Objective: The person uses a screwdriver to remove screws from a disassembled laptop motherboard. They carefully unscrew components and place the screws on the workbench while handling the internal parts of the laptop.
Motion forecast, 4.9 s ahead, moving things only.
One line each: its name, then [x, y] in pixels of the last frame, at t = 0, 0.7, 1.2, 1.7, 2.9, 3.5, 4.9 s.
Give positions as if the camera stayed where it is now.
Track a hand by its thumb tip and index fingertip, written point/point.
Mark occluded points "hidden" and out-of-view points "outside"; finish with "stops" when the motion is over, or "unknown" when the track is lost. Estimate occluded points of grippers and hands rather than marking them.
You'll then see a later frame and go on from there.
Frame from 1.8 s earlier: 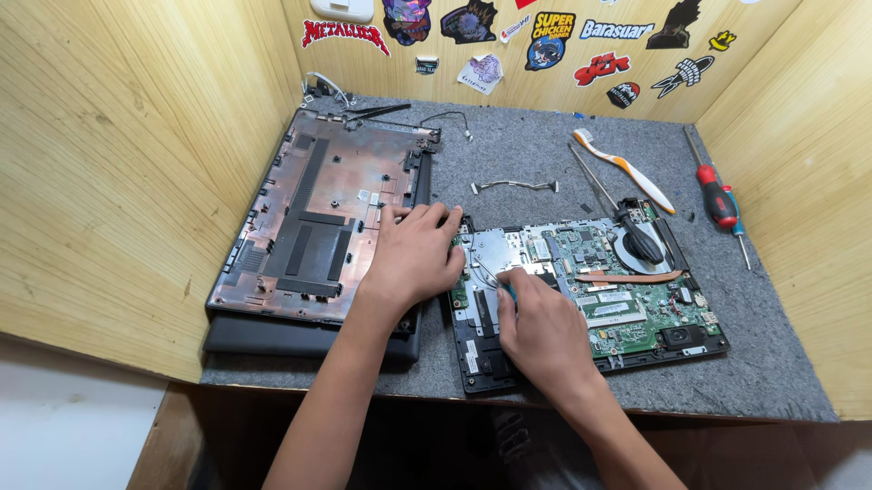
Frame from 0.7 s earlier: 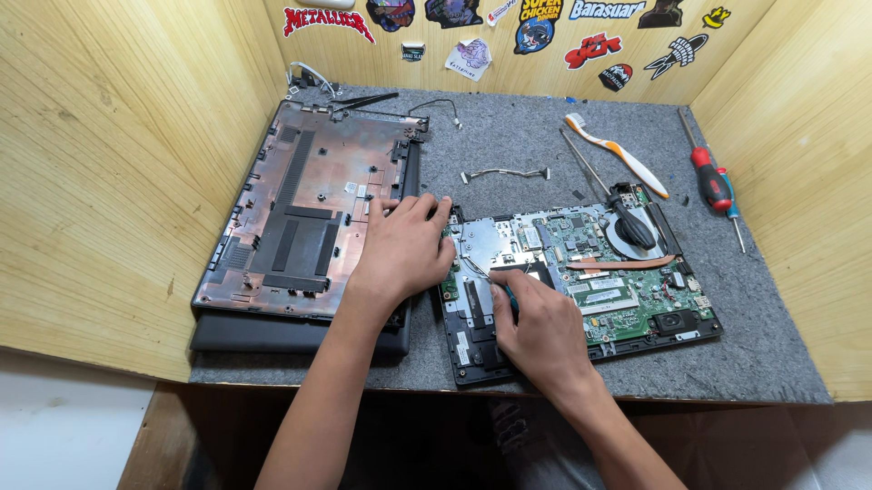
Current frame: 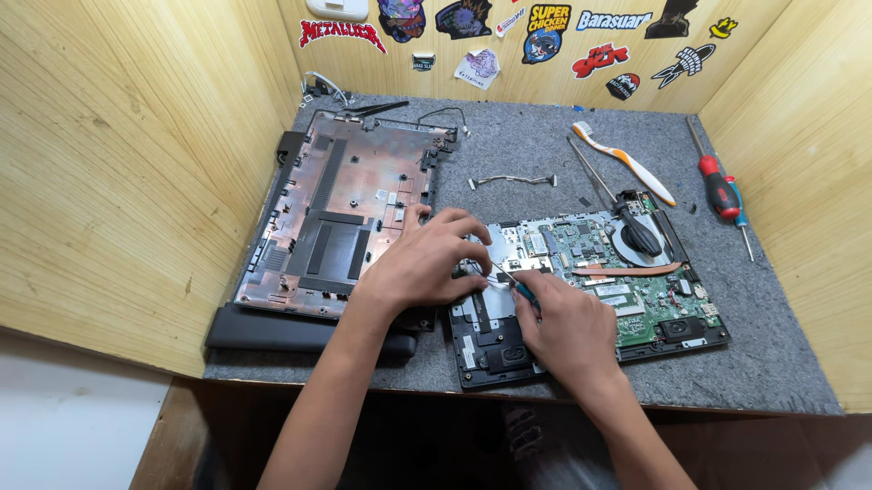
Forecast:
small blue-handled screwdriver: [520, 287] [612, 282] [629, 283] [649, 274] [645, 267] [651, 273] [668, 280]
thin black antenna wire: [486, 276] [464, 264] [450, 223] [483, 135] [458, 212] [453, 210] [489, 242]
left hand: [482, 287]/[485, 275] [456, 265]/[463, 270] [449, 215]/[456, 225] [475, 128]/[488, 149] [453, 209]/[448, 230] [430, 223]/[443, 213] [508, 255]/[483, 235]
right hand: [518, 292]/[517, 277] [550, 281]/[545, 264] [549, 288]/[545, 272] [561, 283]/[556, 264] [553, 288]/[555, 272] [551, 288]/[552, 272] [560, 287]/[556, 269]

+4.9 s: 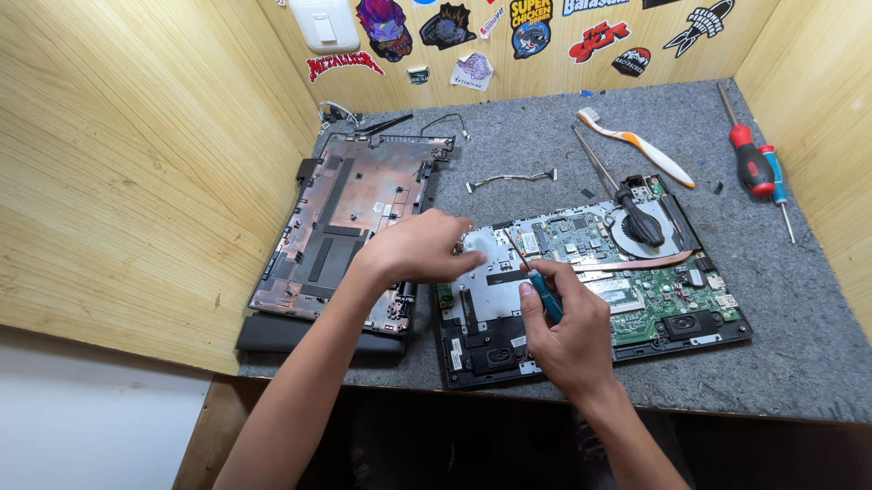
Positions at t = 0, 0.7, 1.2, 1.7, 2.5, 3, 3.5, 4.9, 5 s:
small blue-handled screwdriver: [538, 283] [570, 294] [498, 300] [554, 215] [488, 190] stops
long black-handled screwdriver: [627, 200] [627, 200] [627, 200] [627, 200] [620, 192] [616, 114] [411, 115] [406, 141] [406, 140]
laptop bottom cover with copper lining: [357, 229] [356, 229] [350, 229] [350, 229] [350, 229] [350, 229] [350, 229] [317, 229] [313, 228]
thin black antenna wire: [467, 245] [447, 264] [437, 254] [458, 269] stops
left hand: [478, 258]/[465, 239] [428, 257]/[434, 260] [413, 237]/[419, 230] [442, 239]/[443, 230] [439, 236]/[439, 226] [420, 226]/[423, 215] [413, 238]/[426, 227] [427, 250]/[442, 241] [427, 250]/[442, 240]
right hand: [528, 286]/[527, 268] [584, 277]/[584, 258] [558, 283]/[539, 266] [592, 217]/[588, 196] [632, 203]/[636, 187] [672, 79]/[691, 52] [405, 66]/[415, 19] [398, 102]/[407, 74] [398, 101]/[407, 72]

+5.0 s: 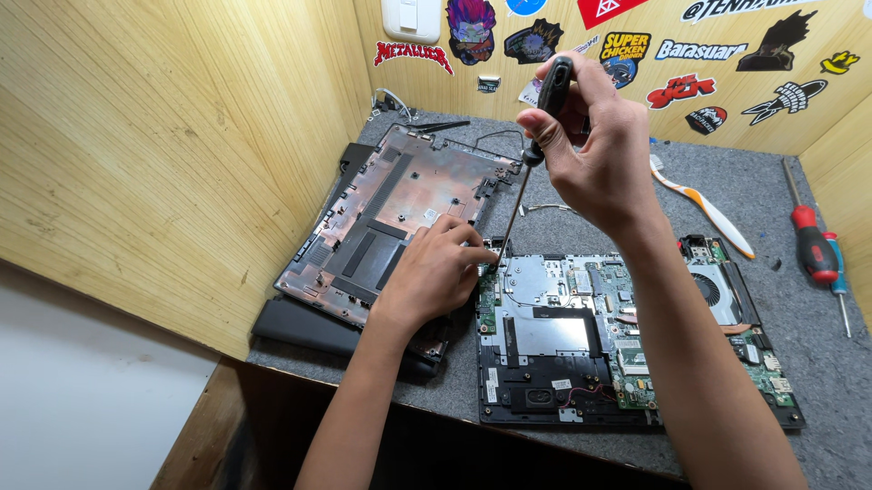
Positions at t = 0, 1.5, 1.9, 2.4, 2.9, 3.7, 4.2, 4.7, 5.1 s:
long black-handled screwdriver: [533, 155] [542, 178] [575, 177] [550, 183] [539, 182] [539, 171] [534, 176] [529, 198] [523, 188]
left hand: [478, 267]/[496, 260] [599, 92]/[611, 101] [618, 96]/[630, 82] [576, 83]/[590, 66] [546, 89]/[566, 41] [562, 106]/[565, 107] [536, 92]/[575, 75] [599, 94]/[620, 94] [583, 71]/[556, 123]
right hand: [520, 110]/[538, 82] [558, 159]/[564, 169] [572, 159]/[584, 170] [544, 101]/[563, 135] [534, 150]/[517, 127] [516, 122]/[522, 115] [487, 127]/[494, 175] [496, 196]/[526, 192] [491, 214]/[489, 179]

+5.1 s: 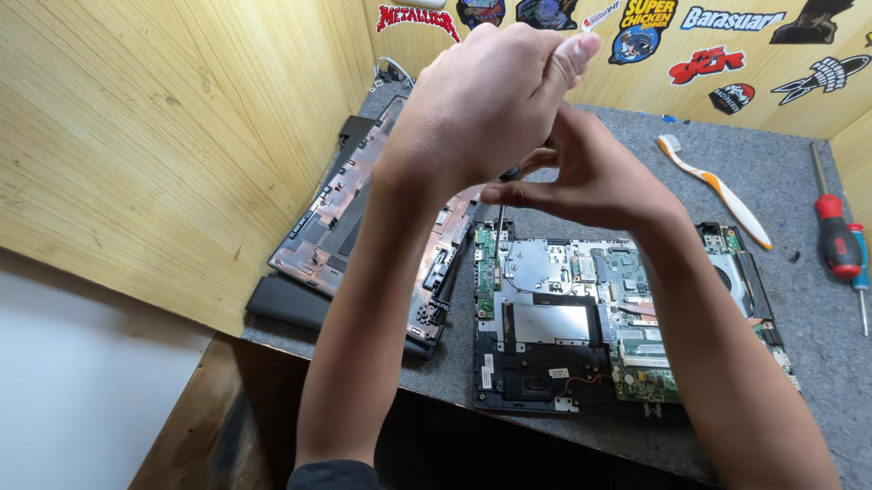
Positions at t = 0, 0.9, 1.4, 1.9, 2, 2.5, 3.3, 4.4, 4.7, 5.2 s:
long black-handled screwdriver: [507, 174] [529, 162] [527, 168] [538, 165] [542, 167] [522, 174] [518, 173] [523, 174] [523, 173] [532, 171]
left hand: [589, 38]/[559, 98] [645, 54]/[610, 94] [579, 65]/[619, 45] [614, 96]/[585, 82] [604, 87]/[597, 81] [589, 114]/[553, 90] [581, 106]/[543, 83] [567, 105]/[600, 64] [613, 106]/[526, 93] [595, 99]/[556, 77]
right hand: [486, 197]/[487, 158] [526, 156]/[519, 124] [523, 146]/[528, 109] [525, 147]/[537, 148] [519, 155]/[519, 131] [525, 171]/[512, 113] [521, 163]/[514, 97] [530, 146]/[517, 95] [503, 174]/[504, 101] [518, 164]/[520, 93]

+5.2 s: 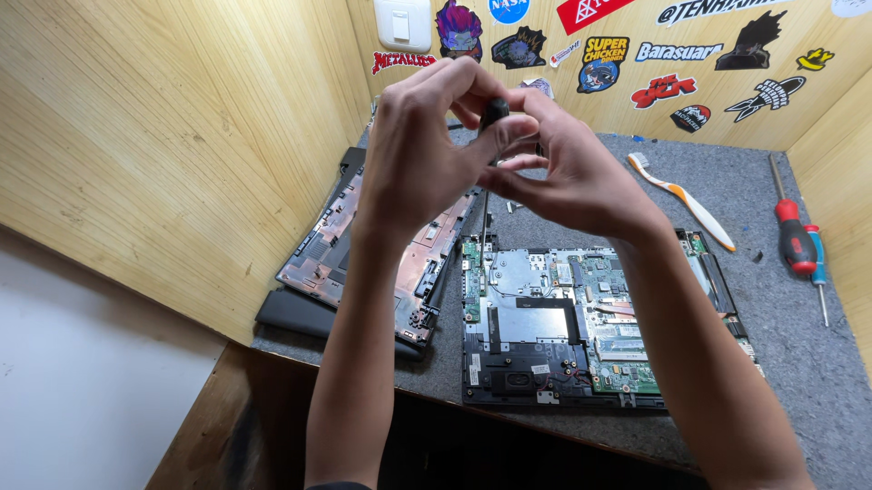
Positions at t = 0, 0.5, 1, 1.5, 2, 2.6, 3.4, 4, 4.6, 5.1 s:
long black-handled screwdriver: [489, 180] [513, 164] [549, 132] [661, 69] [711, 55] [703, 60] [533, 147] [501, 166] [503, 165] [506, 161]
left hand: [530, 120]/[497, 105] [485, 185]/[466, 190] [486, 255]/[475, 252] [491, 210]/[479, 223] [534, 214]/[535, 216] [525, 212]/[522, 213] [475, 293]/[468, 273] [482, 288]/[479, 262] stops
right hand: [478, 175]/[478, 119] [505, 144]/[506, 107] [549, 99]/[559, 68] [687, 14]/[672, 31] outside/[727, 12] outside/[712, 24] [517, 119]/[556, 83] [483, 151]/[501, 120] [487, 145]/[503, 120] [491, 142]/[507, 116]

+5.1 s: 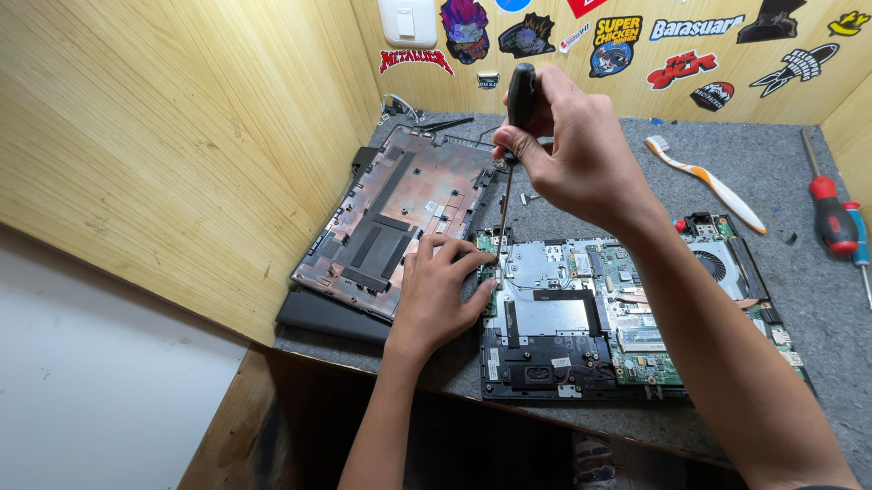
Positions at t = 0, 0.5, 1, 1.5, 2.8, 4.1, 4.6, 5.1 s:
long black-handled screwdriver: [511, 155] [508, 158] [508, 160] [504, 159] [511, 171] [497, 178] [488, 184] [493, 173]
left hand: [494, 284]/[492, 262] [492, 285]/[490, 262] [493, 286]/[489, 261] [494, 286]/[489, 261] [490, 110]/[505, 61] [538, 114]/[481, 120] [513, 107]/[463, 114] [521, 128]/[493, 115]
right hand: [495, 137]/[509, 109] [491, 138]/[512, 116] [492, 139]/[512, 116] [486, 141]/[515, 109] [501, 154]/[512, 132] [489, 169]/[500, 157] [475, 176]/[491, 140] [477, 188]/[488, 140]

